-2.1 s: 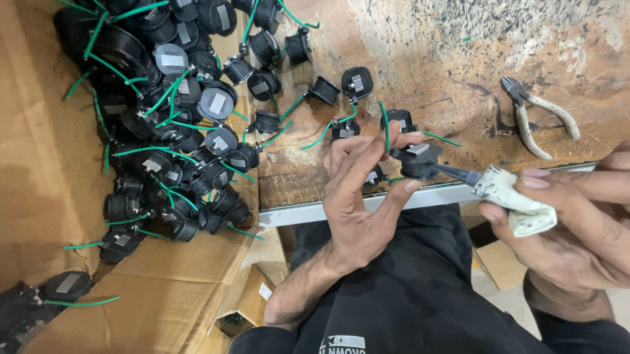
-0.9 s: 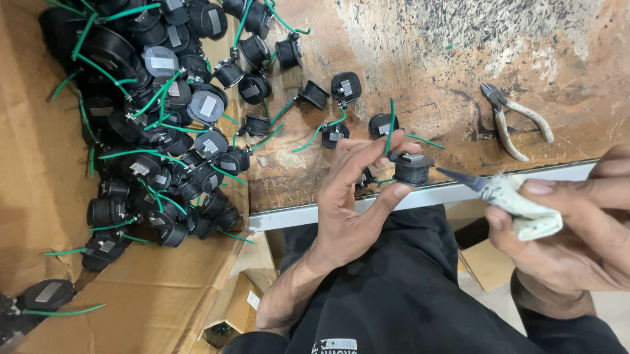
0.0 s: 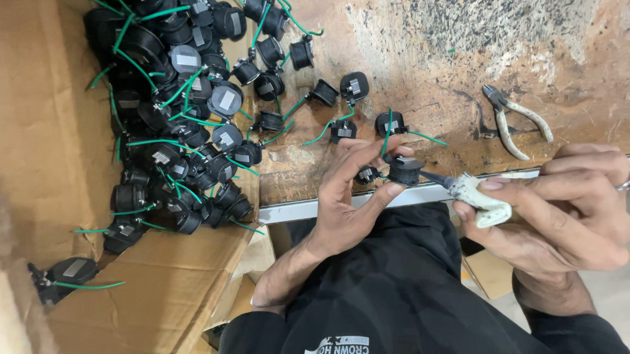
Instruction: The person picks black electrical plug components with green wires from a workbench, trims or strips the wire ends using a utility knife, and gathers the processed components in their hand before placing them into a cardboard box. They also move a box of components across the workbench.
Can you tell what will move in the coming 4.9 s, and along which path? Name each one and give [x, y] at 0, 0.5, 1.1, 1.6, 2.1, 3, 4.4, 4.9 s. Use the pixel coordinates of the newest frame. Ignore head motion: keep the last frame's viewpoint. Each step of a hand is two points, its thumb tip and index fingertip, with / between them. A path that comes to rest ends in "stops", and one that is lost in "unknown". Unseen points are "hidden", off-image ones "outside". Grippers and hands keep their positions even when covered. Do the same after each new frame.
white glue tube with dark nozzle: [472, 194] [469, 196] outside stops
black round component with green wire: [405, 170] [402, 169] [528, 114] [515, 142] hidden hidden hidden hidden
black round component with green wire: [367, 174] [367, 174] [354, 184] [323, 169] [304, 160] [402, 160] hidden [432, 181]
black round component with green wire: [390, 124] [390, 124] [390, 124] [390, 124] [390, 124] [390, 124] [378, 128] [398, 170]
black round component with green wire: [343, 131] [343, 131] [343, 131] [343, 131] [343, 131] [343, 131] [344, 149] [345, 149]
left hand: [400, 187]/[388, 141] [400, 187]/[386, 143] [373, 194]/[357, 165] [352, 178]/[341, 154] [326, 170]/[326, 163] [349, 133]/[325, 79] [349, 160]/[341, 150] [389, 189]/[386, 147]
right hand: [463, 205]/[480, 176] [471, 208]/[486, 182] [500, 93]/[533, 62] [545, 135]/[536, 144] [440, 145]/[447, 131] [407, 175]/[412, 138] [374, 144]/[394, 114] [402, 187]/[406, 140]

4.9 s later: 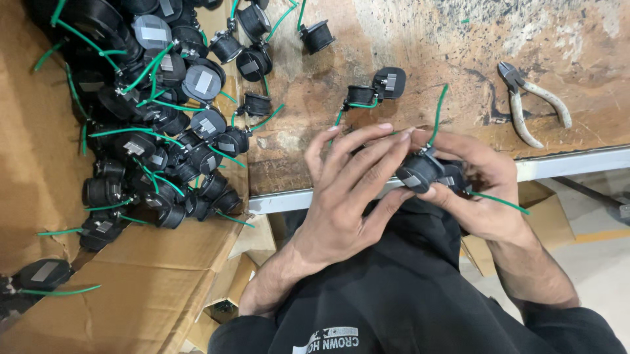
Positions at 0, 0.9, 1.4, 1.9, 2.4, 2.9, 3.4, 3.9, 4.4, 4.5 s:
black round component with green wire: [453, 179] [448, 191] [443, 195] [430, 192] [449, 196] [461, 190] [461, 181] [460, 187] [445, 183] [444, 187]
black round component with green wire: [418, 172] [437, 157] [429, 164] [386, 178] [413, 196] [413, 180] [419, 179] [459, 157] [446, 175] [444, 177]
black round component with green wire: [355, 144] [356, 142] [356, 142] [356, 142] [356, 142] [356, 142] [356, 142] [358, 140] [394, 175] [393, 179]
left hand: [406, 193]/[406, 145] [419, 189]/[410, 163] [405, 181]/[405, 177] [360, 190]/[351, 182] [369, 185]/[367, 180] [377, 167]/[383, 166] [316, 157]/[321, 155] [371, 148]/[367, 135] [360, 161]/[361, 159] [364, 162]/[364, 158]
right hand: [420, 189]/[427, 133] [466, 168]/[425, 150] [453, 179]/[426, 157] [401, 199]/[395, 170] [419, 213]/[417, 180] [404, 193]/[422, 165] [422, 197]/[442, 168] [488, 169]/[447, 138] [394, 201]/[413, 159] [393, 202]/[408, 167]

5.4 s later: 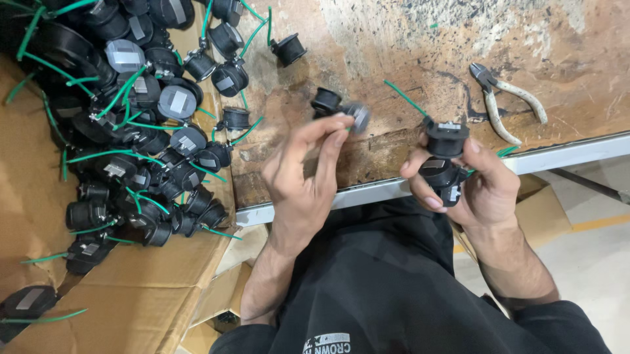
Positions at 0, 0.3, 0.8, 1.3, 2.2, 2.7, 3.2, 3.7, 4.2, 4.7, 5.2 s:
white glue tube with dark nozzle: hidden hidden hidden hidden hidden hidden hidden [477, 148] [431, 192] [424, 199] [465, 182]
black round component with green wire: [449, 193] [453, 176] [456, 185] [434, 182] hidden hidden hidden hidden hidden hidden hidden
black round component with green wire: [437, 172] [448, 166] [450, 172] [427, 177] hidden hidden hidden hidden hidden hidden hidden
black round component with green wire: [446, 139] [425, 154] [420, 164] [389, 167] [351, 161] [357, 153] [364, 151] [375, 152] [378, 156] [377, 155] [384, 165]
black round component with green wire: [355, 118] [367, 151] [347, 162] [388, 198] hidden hidden hidden hidden hidden hidden hidden
left hand: [339, 133]/[335, 123] [307, 150]/[305, 142] [347, 171]/[325, 168] [336, 170]/[329, 155] [352, 175]/[349, 148] [351, 171]/[331, 148] [361, 170]/[335, 151] [375, 172]/[348, 159] [378, 175]/[355, 167] [379, 177]/[355, 169] [382, 182]/[363, 181]
right hand: [478, 140]/[426, 140] [425, 176]/[445, 153] [413, 182]/[438, 159] [398, 190]/[402, 159] outside unknown

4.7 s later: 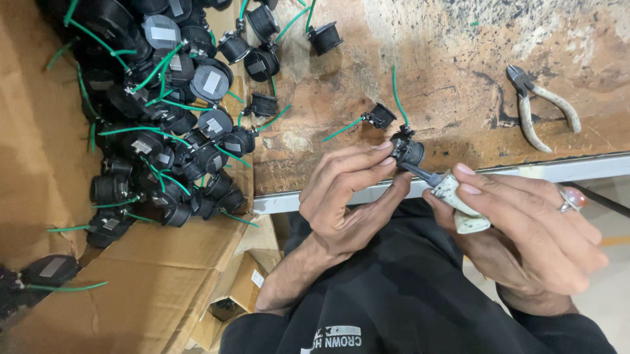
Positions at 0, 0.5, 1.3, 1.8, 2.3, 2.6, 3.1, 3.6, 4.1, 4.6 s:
white glue tube with dark nozzle: [456, 197] [498, 183] outside outside outside outside outside outside outside [558, 2]
black round component with green wire: [408, 150] [415, 161] [423, 177] outside hidden hidden hidden hidden hidden hidden
black round component with green wire: hidden hidden hidden hidden hidden hidden hidden [424, 80] [442, 151] [393, 161]
bunch of black components with green wires: hidden hidden hidden hidden hidden hidden [295, 87] [307, 77] [315, 73] [315, 73]
left hand: [407, 173]/[387, 162] [411, 178]/[395, 175] [417, 197]/[404, 193] [443, 232]/[431, 224] [406, 211]/[382, 206] [356, 185]/[323, 159] [361, 184]/[275, 138] [369, 161]/[319, 96] [401, 198]/[382, 169] [396, 184]/[388, 151]
right hand: [453, 194]/[472, 182] [478, 191]/[514, 163] [536, 83]/[570, 48] outside [277, 92]/[207, 18] unknown

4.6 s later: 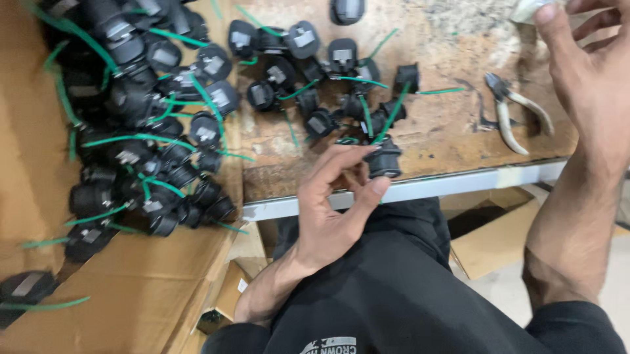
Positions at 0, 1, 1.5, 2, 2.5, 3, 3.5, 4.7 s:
white glue tube with dark nozzle: [532, 10] [449, 206] [449, 207] [453, 213] [460, 201] [462, 214] [468, 216] [493, 201]
black round component with green wire: [384, 160] [393, 170] [394, 171] [398, 175] [395, 173] [397, 173] [399, 175] [377, 159]
left hand: [387, 182]/[378, 151] [400, 189]/[383, 154] [402, 191]/[386, 155] [403, 195]/[390, 160] [401, 193]/[384, 159] [397, 188]/[381, 164] [398, 189]/[383, 167] [354, 164]/[378, 168]
right hand: [557, 32]/[572, 19] [445, 207]/[472, 198] [445, 208]/[469, 197] [449, 215]/[474, 201] [453, 207]/[481, 192] [448, 220]/[484, 206] [455, 224]/[492, 206] [458, 209]/[500, 180]

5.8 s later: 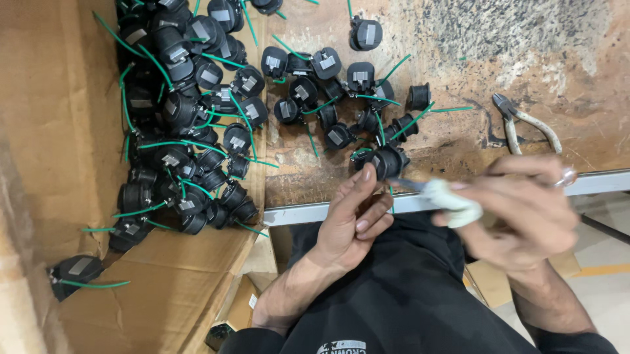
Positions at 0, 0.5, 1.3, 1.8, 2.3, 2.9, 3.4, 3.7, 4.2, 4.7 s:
white glue tube with dark nozzle: [448, 199] [557, 37] stops
black round component with green wire: [395, 155] [395, 155] [395, 155] [395, 155] [396, 175] [392, 180] [398, 192] [447, 183] [474, 170] [443, 194]
black round component with green wire: [388, 162] [405, 193] hidden hidden hidden hidden hidden hidden hidden hidden
black round component with green wire: [418, 97] [418, 97] [418, 97] [463, 110] [474, 149] [461, 165] [444, 195] [462, 190] [465, 183] [435, 190]
black round component with green wire: hidden hidden [392, 137] [392, 137] [392, 137] [392, 137] [392, 137] [392, 137] [392, 137] [394, 200]
left hand: [365, 171]/[384, 188] [398, 208]/[393, 186] [370, 194]/[370, 183] [384, 197]/[402, 176] [390, 199]/[394, 183] [354, 183]/[358, 175] [355, 182]/[360, 174] [371, 181]/[376, 169] [387, 183]/[397, 165] [365, 182]/[365, 173]
right hand: [456, 194]/[475, 177] [490, 137]/[485, 138] [443, 113]/[448, 87] [462, 124]/[464, 90] [460, 170]/[473, 133] [442, 170]/[475, 140] [402, 221]/[415, 183] [455, 199]/[445, 169] [500, 183]/[464, 157] [401, 220]/[415, 183]

